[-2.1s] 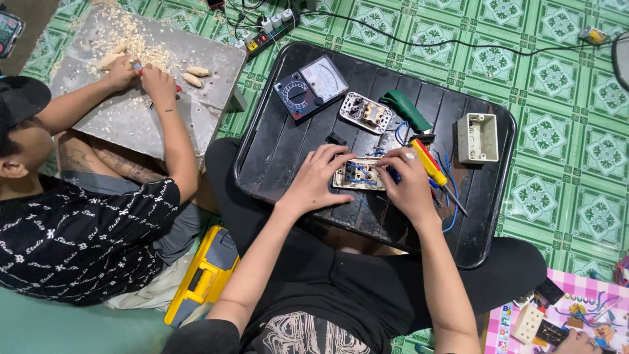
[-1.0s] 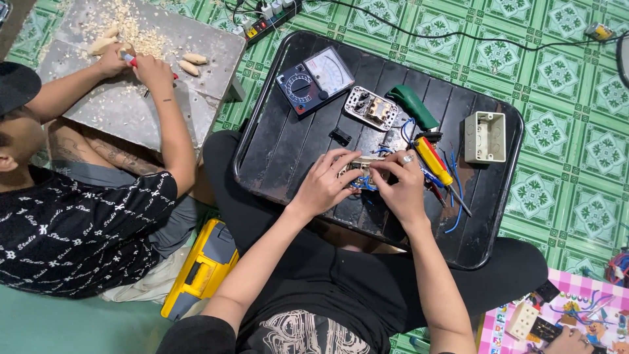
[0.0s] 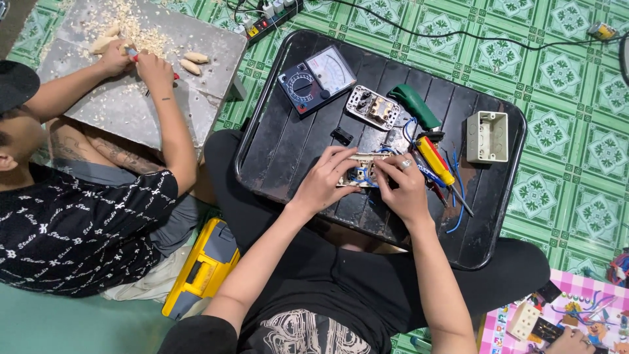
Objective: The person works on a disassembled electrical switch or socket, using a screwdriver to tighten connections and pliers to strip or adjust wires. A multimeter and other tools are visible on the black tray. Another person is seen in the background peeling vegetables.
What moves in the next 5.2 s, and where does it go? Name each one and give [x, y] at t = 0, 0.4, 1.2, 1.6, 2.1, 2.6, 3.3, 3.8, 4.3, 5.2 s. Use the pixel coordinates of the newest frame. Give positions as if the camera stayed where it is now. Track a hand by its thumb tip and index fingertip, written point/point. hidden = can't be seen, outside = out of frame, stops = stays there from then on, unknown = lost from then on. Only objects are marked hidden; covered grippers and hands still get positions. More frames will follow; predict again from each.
blue-handled pliers: [425, 173] [425, 173] [425, 173] [425, 173] [425, 173] [413, 177] [436, 173] [396, 170] [391, 170] [371, 166]
right hand: [377, 166]/[374, 160] [373, 169]/[372, 168] [372, 168]/[371, 165] [372, 167]/[369, 163] [370, 165]/[368, 162] [429, 176]/[430, 171] [433, 171]/[440, 162] [394, 171]/[392, 160] [389, 173]/[385, 163] [374, 169]/[364, 159]

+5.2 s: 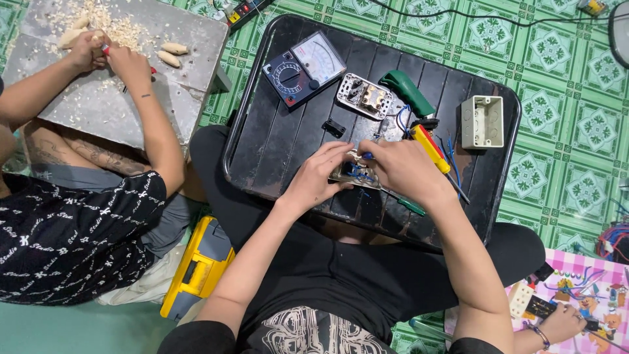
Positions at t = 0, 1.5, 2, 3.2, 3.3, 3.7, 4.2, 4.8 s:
blue-handled pliers: [366, 158] [380, 171] [412, 167] [386, 168] [387, 167] [384, 167] [377, 162] [355, 152]
right hand: [369, 161]/[357, 151] [375, 169]/[372, 160] [416, 165]/[414, 156] [379, 169]/[376, 162] [380, 167]/[377, 160] [377, 167]/[374, 161] [371, 165]/[367, 157] [359, 155]/[353, 145]

